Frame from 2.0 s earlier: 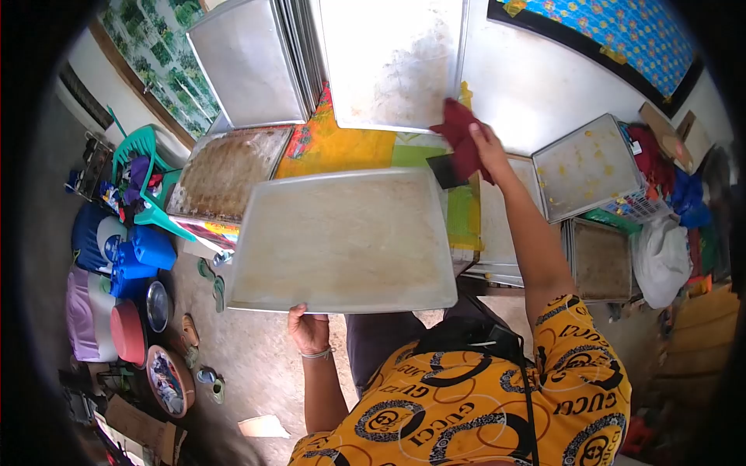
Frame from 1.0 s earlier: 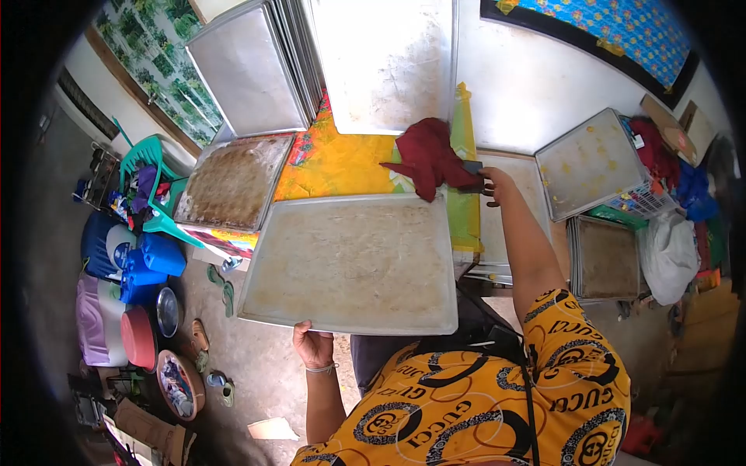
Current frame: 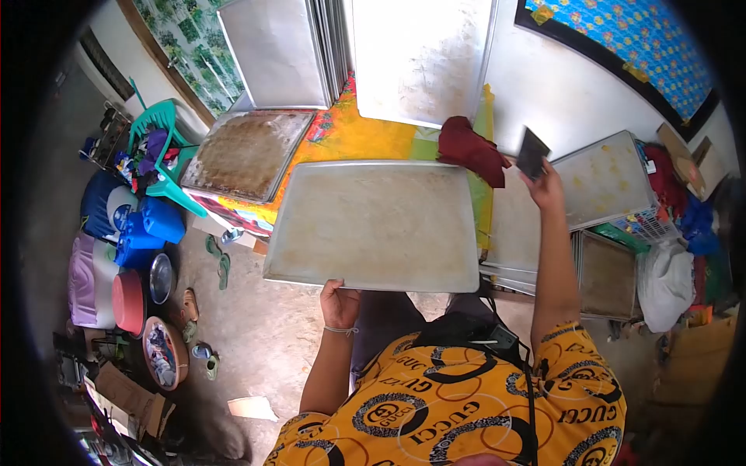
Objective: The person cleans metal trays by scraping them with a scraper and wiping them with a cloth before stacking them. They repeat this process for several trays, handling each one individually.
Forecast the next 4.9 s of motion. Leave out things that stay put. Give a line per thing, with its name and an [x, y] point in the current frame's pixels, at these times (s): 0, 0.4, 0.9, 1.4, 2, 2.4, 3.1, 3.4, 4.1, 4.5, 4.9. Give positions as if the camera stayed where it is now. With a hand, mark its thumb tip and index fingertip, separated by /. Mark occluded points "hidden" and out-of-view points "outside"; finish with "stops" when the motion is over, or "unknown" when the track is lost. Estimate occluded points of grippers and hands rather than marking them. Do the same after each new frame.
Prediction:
large rectangular metal baking tray: [377, 225] [367, 244] [335, 230] [361, 216] [359, 215] [343, 202] [351, 219] stops
dark flat square scraper: [533, 154] [571, 235] [553, 225] [456, 239] [450, 259] [444, 233] [430, 235] [406, 179] [401, 161] [414, 190] [400, 166]
left hand: [340, 283]/[343, 262] [335, 310]/[333, 287] [329, 289]/[323, 267] [355, 265]/[355, 252] [396, 266]/[398, 252] [373, 245]/[387, 241] [386, 264]/[394, 268] [384, 263]/[391, 267] [385, 265]/[391, 266] [386, 265]/[393, 268] [360, 269]/[368, 260]
right hand: [543, 157]/[534, 153] [577, 248]/[577, 227] [563, 241]/[570, 215] [475, 252]/[467, 243] [462, 270]/[447, 256] [451, 246]/[437, 226] [438, 246]/[421, 230] [412, 185]/[398, 174] [408, 163]/[394, 156] [423, 196]/[406, 186] [409, 169]/[393, 163]

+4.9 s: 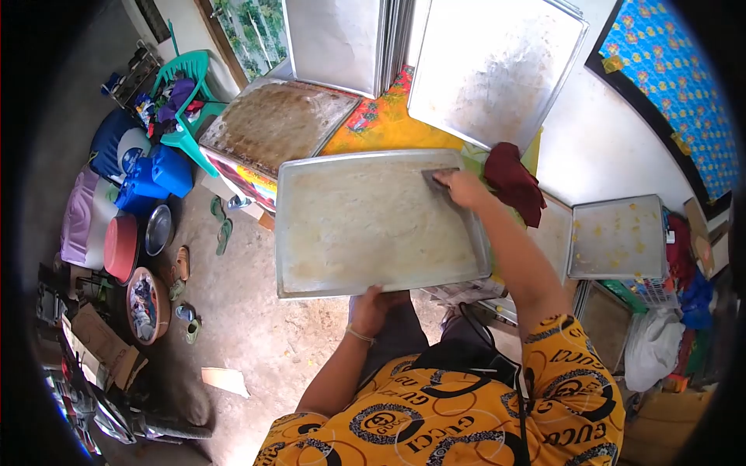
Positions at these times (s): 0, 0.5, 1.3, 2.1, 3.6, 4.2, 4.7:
large rectangular metal baking tray: [379, 221] [405, 233] [401, 232] [398, 230] [389, 221] [399, 230] [396, 228]
dark flat square scraper: [441, 181] [468, 289] [441, 258] [413, 215] [385, 280] [383, 197] [365, 222]
left hand: [381, 282]/[389, 273] [408, 287]/[414, 277] [407, 287]/[412, 279] [408, 294]/[414, 288] [400, 290]/[404, 279] [415, 294]/[422, 293] [416, 294]/[424, 296]
right hand: [450, 187]/[435, 175] [481, 304]/[464, 287] [450, 272]/[437, 253] [419, 223]/[407, 210] [398, 283]/[377, 273] [378, 202]/[382, 201] [363, 229]/[355, 218]

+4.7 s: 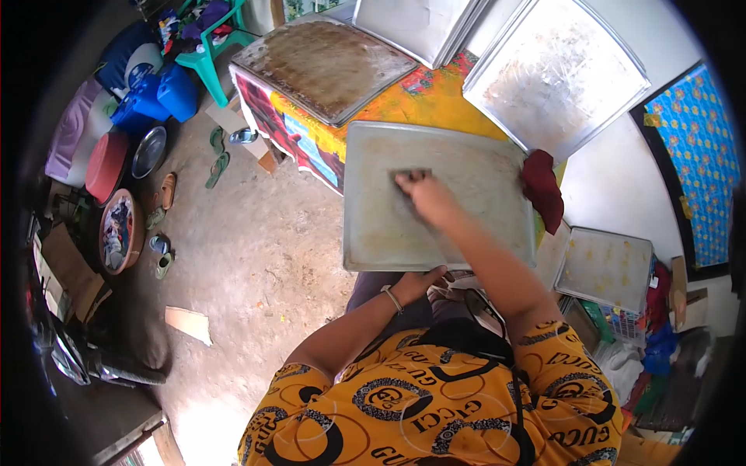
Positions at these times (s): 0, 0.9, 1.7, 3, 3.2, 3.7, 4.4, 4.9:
large rectangular metal baking tray: [437, 198] [438, 196] [451, 207] [451, 205] [452, 207] [452, 211] [451, 218] [443, 216]
dark flat square scraper: [411, 183] [412, 197] [512, 234] [505, 198] [486, 214] [516, 239] [406, 298] [399, 262]
left hand: [444, 268]/[448, 271] [444, 266]/[445, 269] [446, 265]/[448, 266] [445, 265]/[448, 270] [445, 264]/[449, 267] [332, 254]/[356, 237] [339, 254]/[373, 242] [339, 255]/[373, 244]
right hand: [409, 190]/[401, 177] [418, 209]/[404, 191] [498, 247]/[499, 247] [502, 197]/[500, 200] [478, 220]/[479, 221] [523, 239]/[520, 231] [416, 310]/[398, 290] [402, 271]/[392, 249]

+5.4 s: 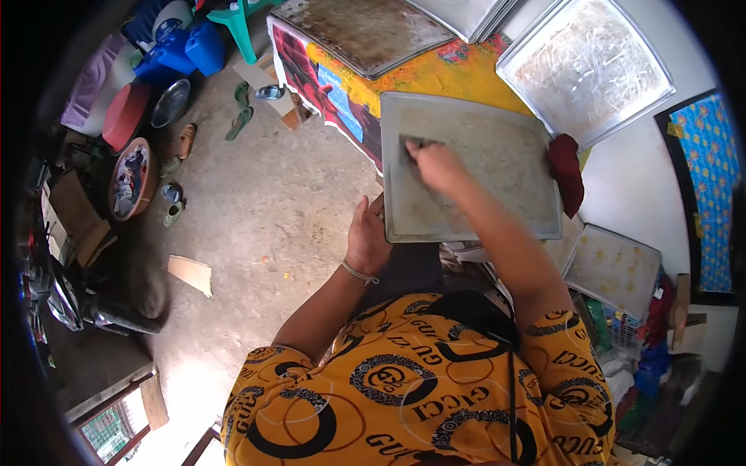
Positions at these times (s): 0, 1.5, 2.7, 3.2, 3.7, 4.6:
dark flat square scraper: [418, 151] [403, 113] [464, 246] [437, 249] [513, 242] [424, 252]
right hand: [419, 161]/[412, 145] [400, 113]/[406, 120] [476, 264]/[460, 243] [452, 268]/[427, 248] [528, 251]/[506, 238] [437, 265]/[418, 247]

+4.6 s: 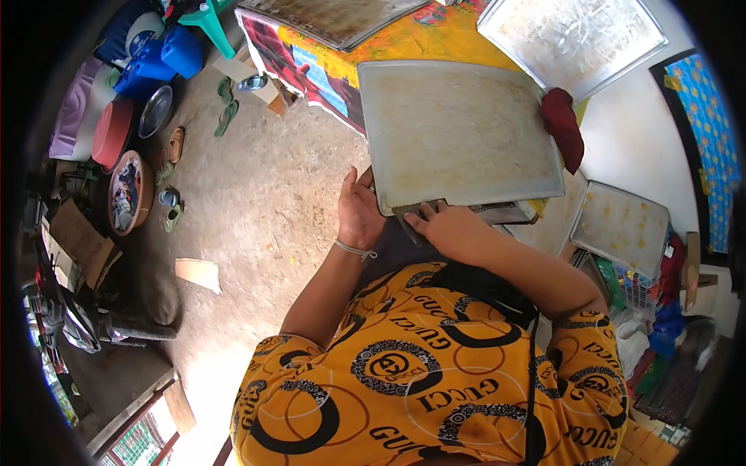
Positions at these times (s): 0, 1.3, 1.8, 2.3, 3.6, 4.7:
large rectangular metal baking tray: [462, 136] [469, 131] [470, 134] [482, 138] [475, 137] [462, 128]
dark flat square scraper: [418, 219] [418, 164] [472, 183] [506, 173] [516, 199] [502, 85]
left hand: [353, 168]/[387, 161] [366, 168]/[393, 163] [378, 169]/[396, 165] stops
right hand: [434, 232]/[412, 214] [423, 162]/[426, 150] [472, 188]/[477, 170] [505, 174]/[510, 174] [525, 216]/[512, 194] [512, 92]/[494, 78]

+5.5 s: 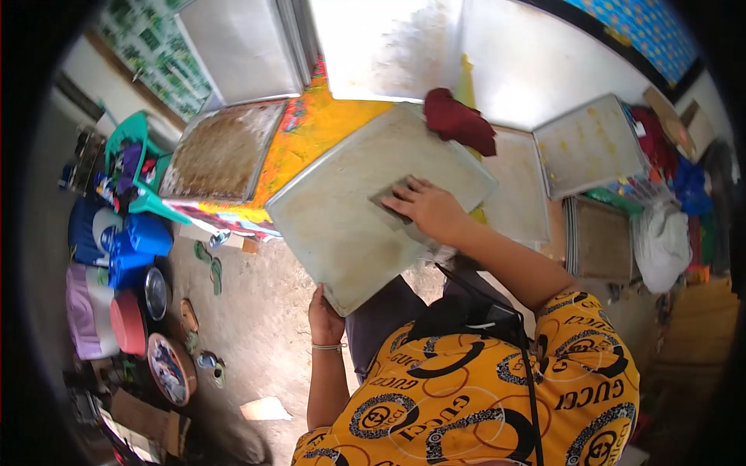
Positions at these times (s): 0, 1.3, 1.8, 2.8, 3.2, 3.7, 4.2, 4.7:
large rectangular metal baking tray: [375, 200] [299, 256] [310, 252] [317, 253] [315, 257] [308, 252] stops
dark red cloth: [458, 121] [444, 115] [396, 135] [226, 354] [360, 160] [263, 304] [322, 316] [466, 193]
dark flat square scraper: [395, 203] [464, 207] stops
left hand: [320, 285]/[333, 273] [251, 354]/[257, 339] [291, 333]/[288, 322] [316, 333]/[307, 322] [308, 327]/[302, 316] [252, 345]/[271, 308] [264, 317]/[262, 301] [258, 319]/[258, 303]
right hand: [408, 211]/[387, 199] [437, 122]/[449, 93] [374, 113]/[393, 113] [208, 351]/[200, 333] [347, 134]/[354, 117] [272, 322]/[249, 287] [348, 326]/[315, 318] [473, 201]/[454, 174]

